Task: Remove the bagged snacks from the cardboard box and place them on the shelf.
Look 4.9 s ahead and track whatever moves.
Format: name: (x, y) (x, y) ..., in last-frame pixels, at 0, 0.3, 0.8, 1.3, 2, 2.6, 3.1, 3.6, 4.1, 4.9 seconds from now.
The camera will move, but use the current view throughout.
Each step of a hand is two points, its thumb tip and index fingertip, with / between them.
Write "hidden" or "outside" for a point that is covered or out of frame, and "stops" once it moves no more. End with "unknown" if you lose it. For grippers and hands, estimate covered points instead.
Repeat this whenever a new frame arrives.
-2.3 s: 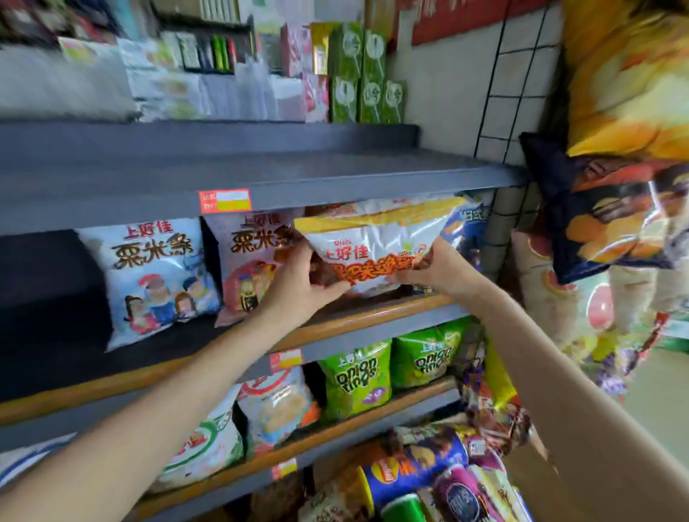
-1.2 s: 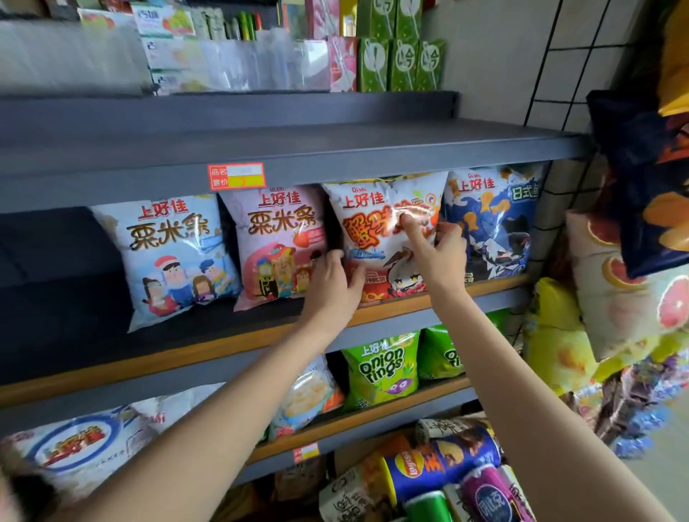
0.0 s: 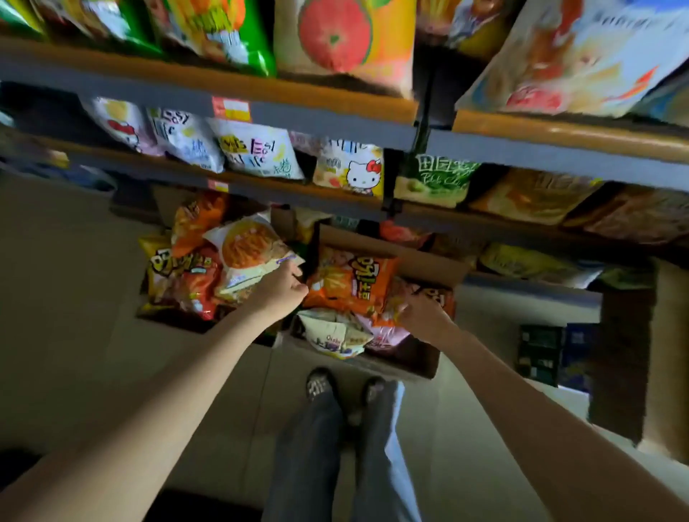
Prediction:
cream Oishi cheese sticks bag: (334, 333) (328, 328) (329, 307) hidden hidden hidden hidden hidden hidden hidden
cream Oishi cheese sticks bag: (250, 253) (250, 253) (250, 253) (250, 253) (250, 253) (250, 253) (250, 253) (250, 253) (250, 253) (231, 248)
left hand: (301, 284)/(299, 272) (290, 304)/(290, 301) (288, 293)/(283, 266) unknown
right hand: (398, 313)/(397, 309) (356, 334)/(360, 315) (346, 288)/(348, 285) unknown

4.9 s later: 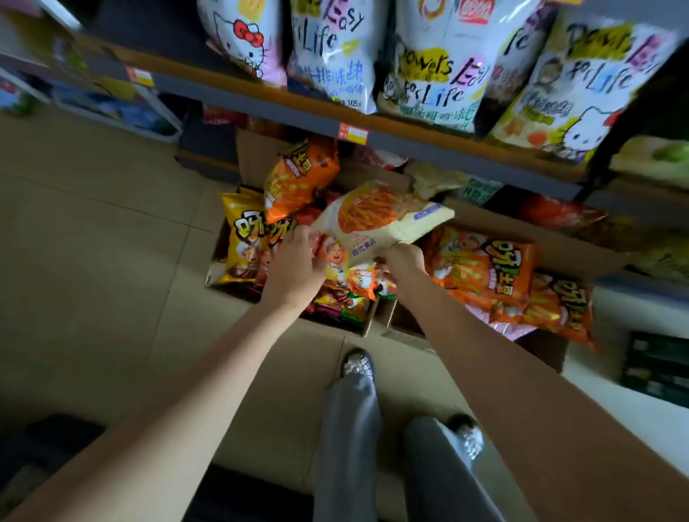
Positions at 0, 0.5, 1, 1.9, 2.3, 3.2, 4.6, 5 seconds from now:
orange potato sticks bag: (350, 271) (350, 271) (350, 271) (350, 271) (350, 271) (350, 271) (357, 241) (377, 227)
left hand: (321, 251)/(316, 235) outside unknown

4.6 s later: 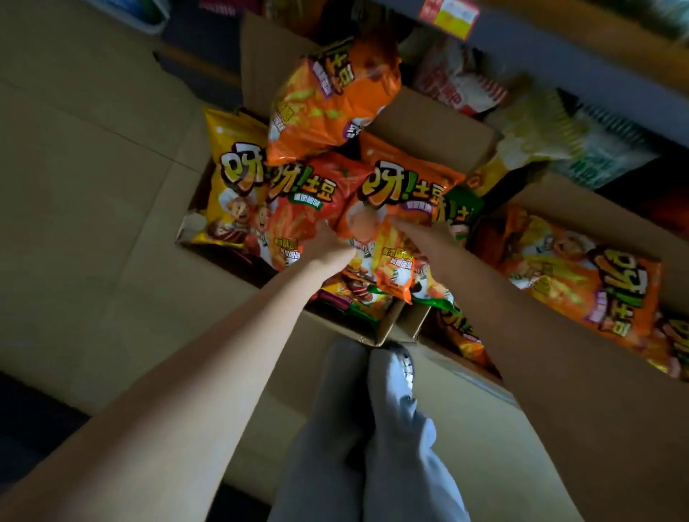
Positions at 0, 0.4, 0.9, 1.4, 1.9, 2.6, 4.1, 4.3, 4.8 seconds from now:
orange potato sticks bag: (396, 215) (664, 173) hidden hidden hidden hidden hidden hidden hidden
orange potato sticks bag: (332, 97) (332, 97) (332, 97) (332, 97) (332, 97) (332, 97) (325, 89) (316, 88) hidden
right hand: (389, 214)/(420, 224) outside unknown

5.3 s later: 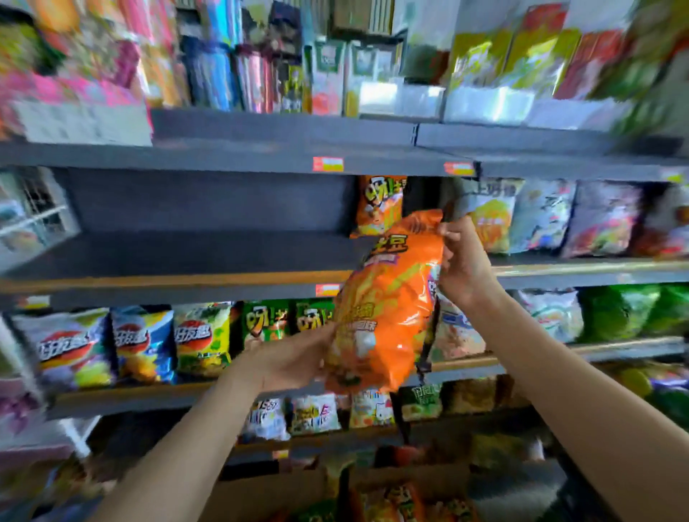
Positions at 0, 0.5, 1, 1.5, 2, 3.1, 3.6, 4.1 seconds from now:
orange potato sticks bag: (388, 303) (416, 242) (402, 216) (397, 216) (392, 206) stops
red potato sticks bag: outside outside outside outside outside outside (267, 457) (232, 214)
left hand: (346, 346)/(368, 350) (414, 237)/(396, 233) (392, 217)/(378, 200) (392, 226)/(372, 211) (348, 283)/(347, 269) outside unknown
right hand: (440, 227)/(446, 239) (437, 228)/(437, 218) (405, 216)/(423, 186) (407, 220)/(420, 203) (389, 270)/(380, 261) outside (267, 410)/(269, 418) (289, 176)/(268, 180)

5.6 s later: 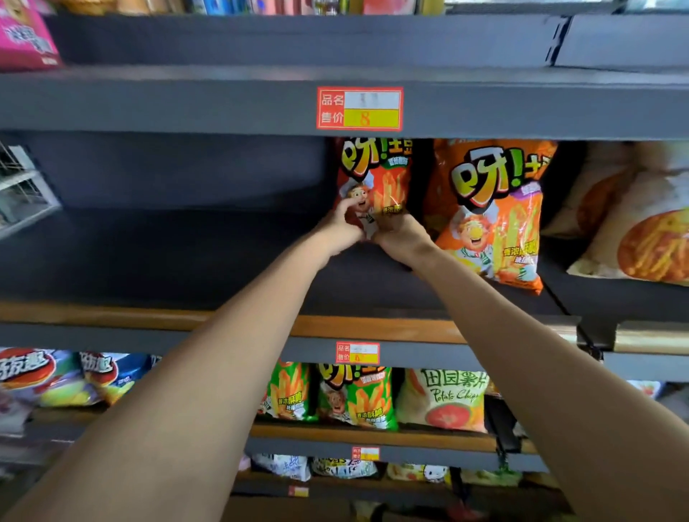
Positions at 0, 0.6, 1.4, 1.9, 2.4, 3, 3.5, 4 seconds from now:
red potato sticks bag: (374, 183) hidden hidden hidden (290, 183) stops
red potato sticks bag: outside outside outside outside outside (322, 244) (380, 223) (390, 220)
left hand: (365, 233)/(361, 197) outside/(166, 490) outside outside outside/(131, 471) (290, 259)/(298, 244) (360, 239)/(331, 190) (353, 246)/(339, 199)
right hand: (368, 233)/(373, 227) (255, 480)/(242, 477) outside outside outside (370, 291)/(388, 259) (394, 252)/(413, 223) (430, 246)/(435, 217)

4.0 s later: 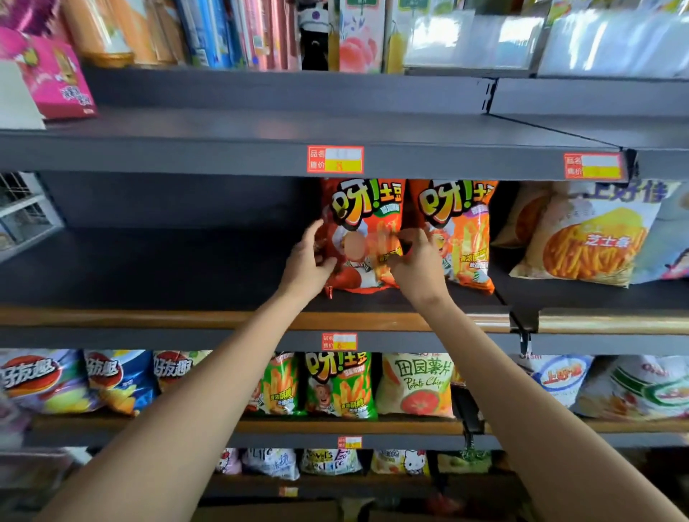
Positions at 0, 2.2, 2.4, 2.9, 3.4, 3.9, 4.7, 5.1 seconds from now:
yellow potato sticks bag: hidden outside outside (192, 263) (260, 215) (256, 205) hidden hidden
right hand: (394, 255)/(397, 232) (74, 496)/(147, 492) outside/(37, 413) (193, 270)/(251, 247) (267, 232)/(290, 217) (267, 240)/(264, 225) outside outside

